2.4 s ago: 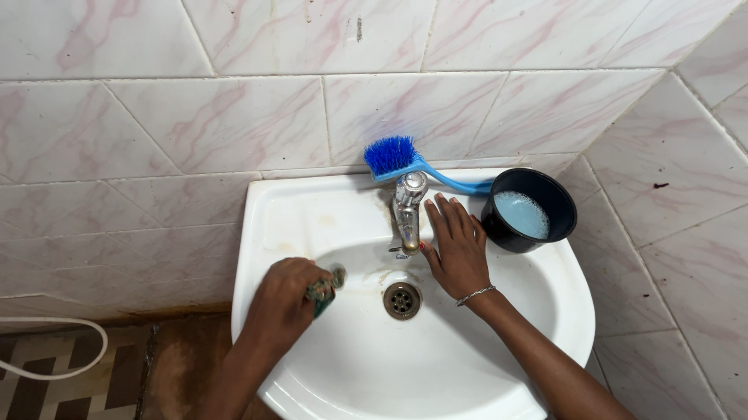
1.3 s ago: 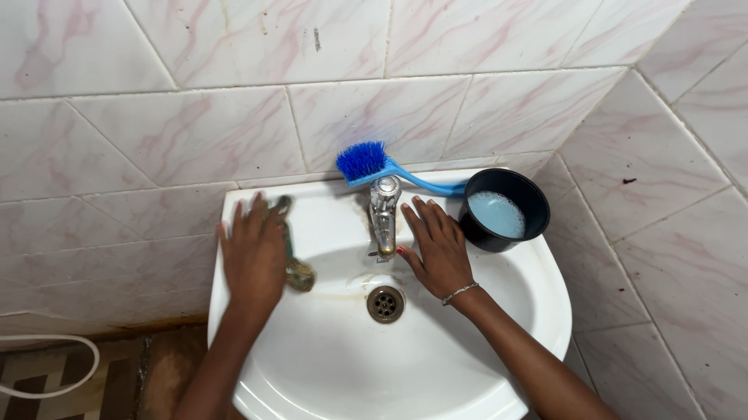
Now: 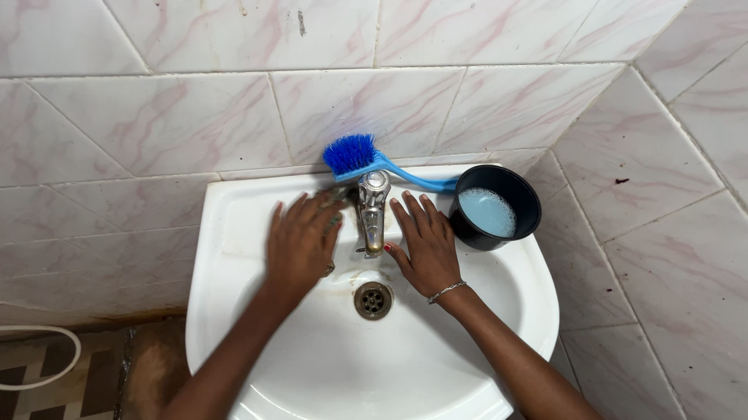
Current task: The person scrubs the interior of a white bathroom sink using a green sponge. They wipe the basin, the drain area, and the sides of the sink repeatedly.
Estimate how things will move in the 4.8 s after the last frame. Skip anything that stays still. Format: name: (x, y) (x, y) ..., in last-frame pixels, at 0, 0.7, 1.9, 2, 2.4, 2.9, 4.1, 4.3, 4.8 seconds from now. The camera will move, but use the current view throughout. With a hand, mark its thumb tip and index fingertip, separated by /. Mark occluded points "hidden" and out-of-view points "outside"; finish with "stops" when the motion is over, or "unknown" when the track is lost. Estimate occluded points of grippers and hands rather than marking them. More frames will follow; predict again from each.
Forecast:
green scrubbing sponge: (332, 222) (324, 213) (279, 234) (281, 216) (326, 223) (324, 205) (300, 229) (256, 233) (347, 229)
left hand: (335, 225)/(337, 204) (327, 236)/(331, 207) (287, 241)/(275, 204) (303, 226)/(289, 193) (327, 237)/(328, 207) (331, 224)/(335, 199) (293, 225)/(306, 200) (237, 236)/(252, 208) (338, 251)/(354, 227)

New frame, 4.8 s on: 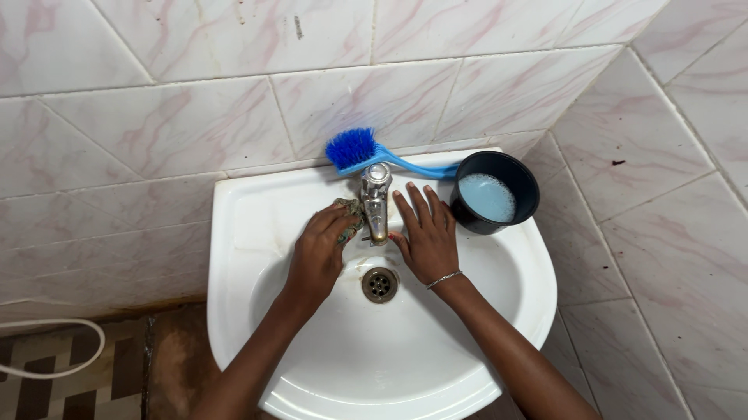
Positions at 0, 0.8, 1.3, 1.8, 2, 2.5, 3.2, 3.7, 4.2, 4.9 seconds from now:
green scrubbing sponge: (347, 220) (343, 214) (275, 227) (345, 188) (311, 199) (251, 210) (312, 186) (239, 236) (246, 226) (253, 234)
left hand: (338, 242)/(354, 218) (343, 219)/(348, 197) (269, 217)/(274, 194) (328, 191)/(343, 176) (296, 202)/(315, 177) (243, 203)/(247, 182) (293, 203)/(313, 178) (216, 237)/(232, 216) (229, 219)/(232, 196) (242, 224)/(250, 205)

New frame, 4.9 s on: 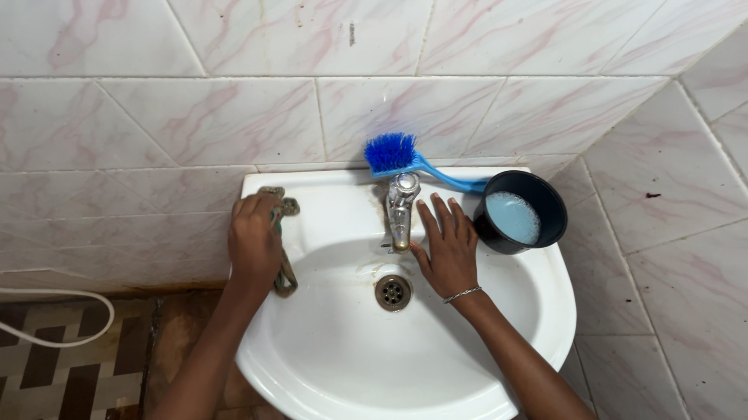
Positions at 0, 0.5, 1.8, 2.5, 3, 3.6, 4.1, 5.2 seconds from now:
green scrubbing sponge: (279, 228) (364, 205) (287, 222) (343, 228) (341, 220) (366, 194) (284, 214) (352, 219)
left hand: (269, 217)/(279, 199) (357, 201)/(363, 191) (272, 211)/(282, 194) (340, 229)/(347, 210) (337, 208)/(344, 191) (350, 202)/(366, 188) (276, 207)/(290, 191) (344, 200)/(342, 171)
right hand: (411, 244)/(423, 202) (412, 244)/(424, 202) (412, 244)/(423, 200) (413, 245)/(424, 201) (412, 245)/(423, 201) (411, 244)/(424, 200) (411, 244)/(423, 200) (386, 262)/(381, 248)

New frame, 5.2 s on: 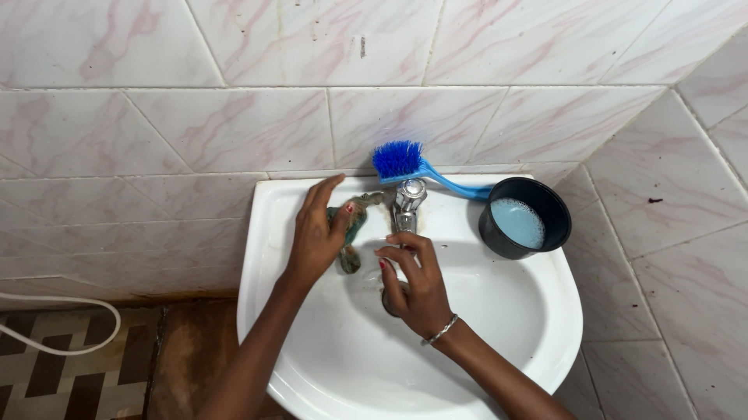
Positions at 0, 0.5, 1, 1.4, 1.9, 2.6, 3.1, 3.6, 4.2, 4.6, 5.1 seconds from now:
green scrubbing sponge: (352, 224) (334, 215) (281, 218) (264, 277) (257, 313) (254, 329) (266, 329) (316, 353) (292, 308) (366, 263) (333, 270)
left hand: (344, 206)/(341, 178) (270, 217)/(266, 191) (265, 215)/(263, 189) (272, 214)/(270, 192) (290, 226)/(272, 188) (290, 223)/(272, 188) stops
right hand: (385, 266)/(380, 251) (311, 235)/(327, 198) (267, 250)/(267, 215) (265, 303)/(263, 267) (264, 347)/(241, 303) (265, 362)/(234, 327) (285, 354)/(249, 322) (320, 366)/(311, 334) (283, 311)/(298, 299) (381, 250)/(392, 251) (333, 261)/(346, 258)

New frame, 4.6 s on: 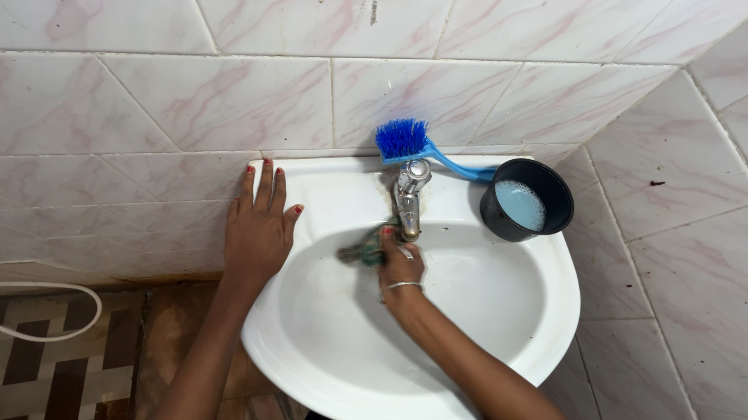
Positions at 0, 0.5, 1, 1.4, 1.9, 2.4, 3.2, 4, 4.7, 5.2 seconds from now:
green scrubbing sponge: (369, 249) (335, 255) (353, 266) (300, 296) (377, 320) (399, 281) (417, 282) (459, 291) (428, 314) (317, 346)
right hand: (385, 235)/(395, 236) (336, 246)/(349, 244) (349, 276)/(365, 260) (292, 308)/(304, 290) (364, 351)/(370, 323) (395, 315)/(399, 293) (415, 314)/(419, 288) (442, 329)/(436, 297) (433, 342)/(430, 307) (329, 377)/(314, 347)

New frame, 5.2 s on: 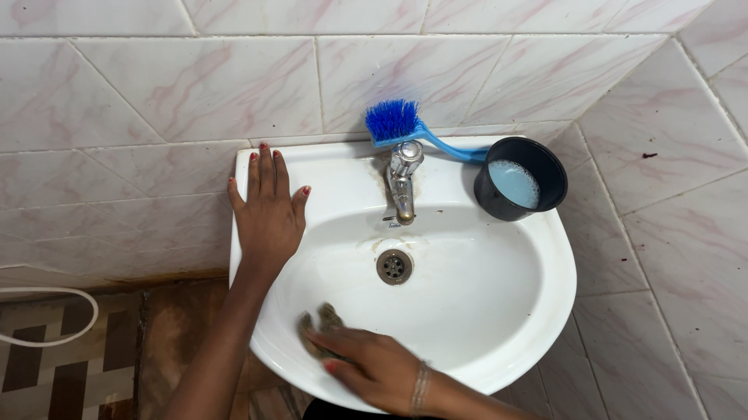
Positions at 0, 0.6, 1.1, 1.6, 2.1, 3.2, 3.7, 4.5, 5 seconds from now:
green scrubbing sponge: (321, 334) (361, 314) (452, 350) (356, 342) (358, 335) (461, 348) (519, 250) (454, 272) (384, 314)
right hand: (335, 364)/(319, 335) (351, 333)/(342, 319) (467, 385)/(442, 360) (363, 374)/(340, 353) (351, 366)/(334, 343) (464, 394)/(445, 362) (529, 286)/(513, 264) (447, 305)/(437, 286) (409, 345)/(391, 338)

